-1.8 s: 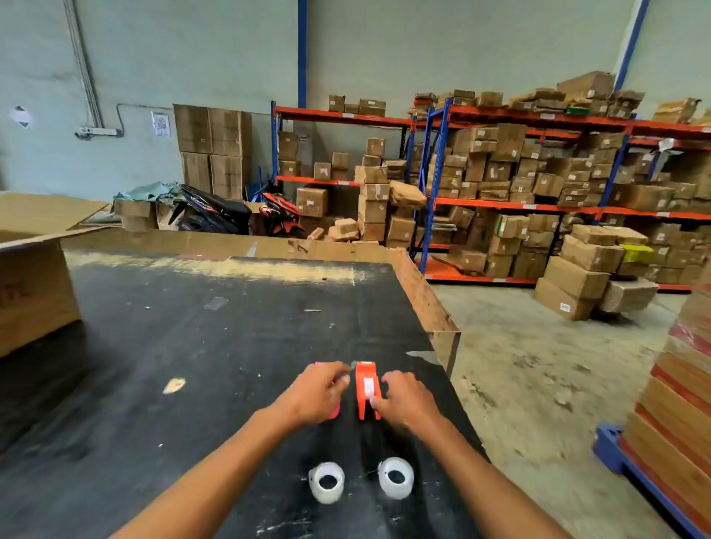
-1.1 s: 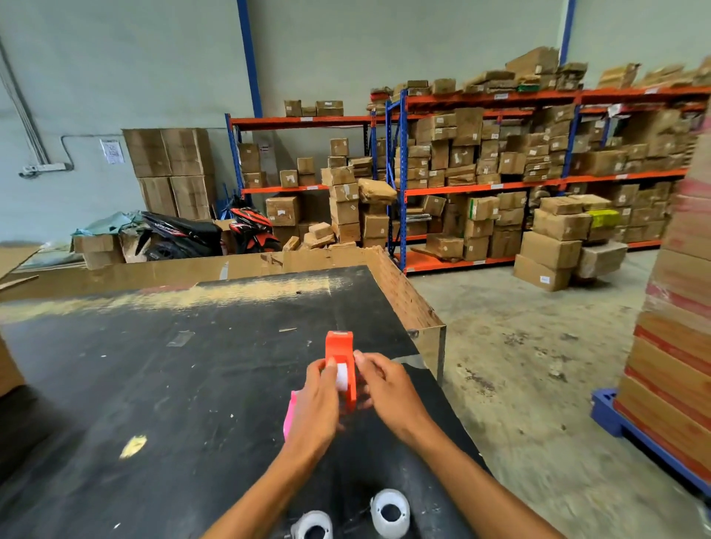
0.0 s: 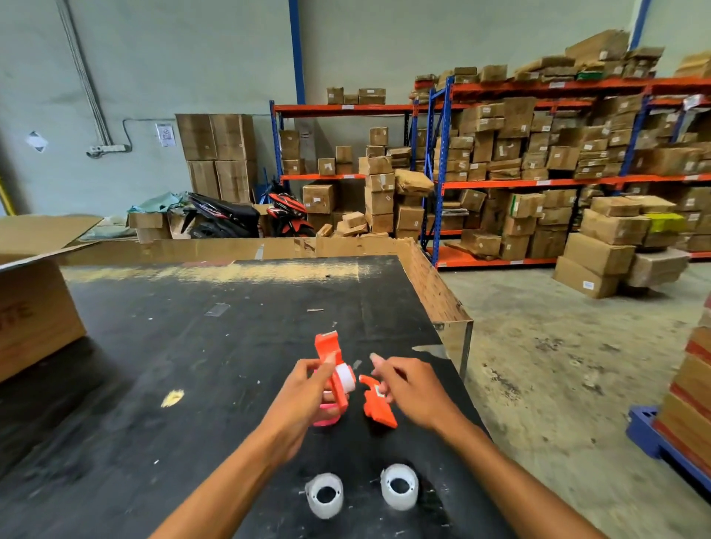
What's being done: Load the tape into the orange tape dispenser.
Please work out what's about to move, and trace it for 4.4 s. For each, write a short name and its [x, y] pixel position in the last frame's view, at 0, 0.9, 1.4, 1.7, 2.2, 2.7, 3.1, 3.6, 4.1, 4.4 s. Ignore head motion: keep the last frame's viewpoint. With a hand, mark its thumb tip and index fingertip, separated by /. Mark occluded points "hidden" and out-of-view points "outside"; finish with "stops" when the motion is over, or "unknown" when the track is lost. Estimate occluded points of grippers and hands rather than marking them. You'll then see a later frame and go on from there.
orange tape dispenser body: [332, 367] [348, 431] [280, 418] [283, 411] [282, 410] [345, 403] [366, 400] [344, 387] [345, 389] [346, 405]
orange dispenser side cover: [378, 403] [372, 393] [372, 393] [372, 393] [368, 397] [372, 397] [386, 394] [366, 385] [372, 388] [373, 397]
clear tape roll: [399, 486] [397, 485] [331, 419] [326, 414] [318, 408] [357, 404] [369, 401] [351, 387] [363, 390] [363, 404]
white empty tape core: [345, 378] [461, 504] stops
left hand: [337, 353]/[340, 368] [349, 397]/[352, 412] [314, 396]/[319, 414] [320, 400]/[328, 413] [306, 394]/[312, 404] [347, 388]/[363, 400] [360, 380]/[377, 378] [344, 365]/[365, 365] [353, 368]/[360, 348] [359, 373]/[366, 352]
right hand: [373, 358]/[376, 388] [381, 505]/[382, 451] [326, 431]/[329, 373] [320, 412]/[323, 375] [363, 406]/[364, 393] [373, 399]/[367, 379] [380, 402]/[376, 383] [362, 391]/[350, 372] [352, 376]/[353, 370] [368, 342]/[369, 343]

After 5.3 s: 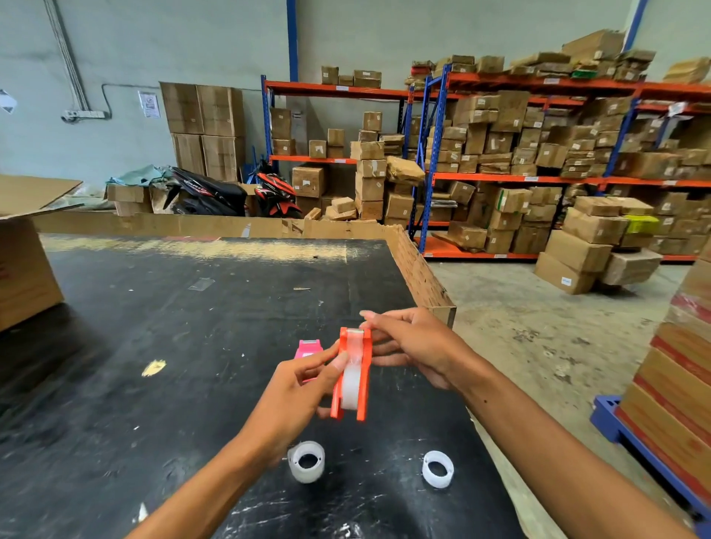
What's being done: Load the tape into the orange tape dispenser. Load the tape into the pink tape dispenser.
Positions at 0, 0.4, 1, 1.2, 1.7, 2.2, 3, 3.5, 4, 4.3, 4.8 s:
orange tape dispenser body: [351, 372] [369, 387] [360, 356] [358, 351] [350, 357] stops
orange dispenser side cover: [366, 376] [383, 391] [369, 361] [368, 360] [362, 362] stops
clear tape roll: [352, 383] [372, 391] [362, 361] stops
clear tape roll: [307, 461] [307, 461] [307, 461] [307, 461] [307, 461] [307, 461] [307, 461] [307, 461] [307, 458] [280, 411] [276, 385]
white empty tape core: hidden [308, 361] [308, 361] [308, 361] [308, 361] [309, 360] [342, 360] [363, 432] [371, 456] [376, 469] [376, 469]
small clear plastic spindle: hidden hidden hidden hidden hidden hidden [329, 362] [320, 421] [268, 435] [256, 419] [266, 386]
left hand: [347, 357]/[358, 344] [363, 370]/[381, 370] [351, 365]/[372, 370] [358, 363]/[378, 365] [321, 386]/[303, 340] [314, 384]/[309, 366] [334, 356]/[344, 370] [315, 414]/[323, 418] [263, 429]/[271, 427] [250, 416]/[261, 412] [267, 381]/[280, 372]
right hand: [362, 316]/[357, 332] [373, 367]/[372, 363] [366, 340]/[371, 360] [368, 342]/[375, 359] [321, 360]/[312, 355] [318, 357]/[317, 354] [331, 367]/[333, 343] [360, 432]/[352, 412] [292, 479]/[298, 426] [272, 422]/[283, 381] [270, 401]/[288, 351]

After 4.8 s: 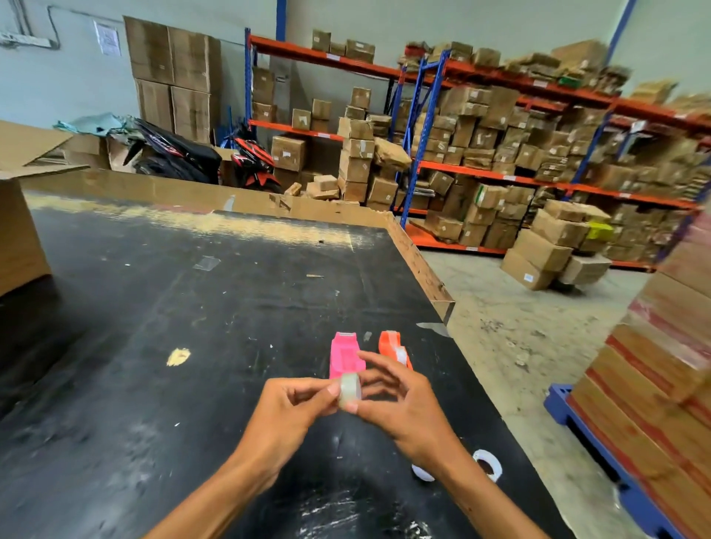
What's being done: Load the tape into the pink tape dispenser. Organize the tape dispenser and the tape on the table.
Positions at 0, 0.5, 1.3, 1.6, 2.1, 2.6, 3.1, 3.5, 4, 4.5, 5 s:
clear tape roll: [350, 390] [347, 376] [350, 353] [348, 358] [349, 358] [348, 355] [346, 357] [350, 351] stops
white empty tape core: [487, 465] [487, 465] [487, 465] [487, 465] [487, 465] [487, 465] [487, 465] [487, 465] [485, 469] [365, 424] [308, 375]
white empty tape core: [422, 472] [422, 472] [422, 472] [422, 472] [422, 472] [422, 472] [422, 472] [422, 472] [425, 462] [310, 417] [271, 376]
left hand: [341, 385]/[356, 378] [335, 371]/[367, 372] [336, 361]/[349, 352] [334, 361]/[341, 347] [336, 360]/[343, 345] [337, 358]/[344, 343] [336, 358]/[340, 344] [336, 357]/[336, 337] [435, 457]/[428, 414] [321, 426]/[322, 412] [276, 376]/[277, 355]
right hand: [345, 406]/[355, 354] [344, 390]/[349, 384] [348, 358]/[347, 347] [343, 359]/[348, 352] [340, 354]/[345, 351] [345, 327]/[348, 330] [342, 333]/[341, 336] [363, 311]/[368, 322] [464, 465]/[460, 433] [357, 437]/[357, 414] [305, 375]/[305, 364]

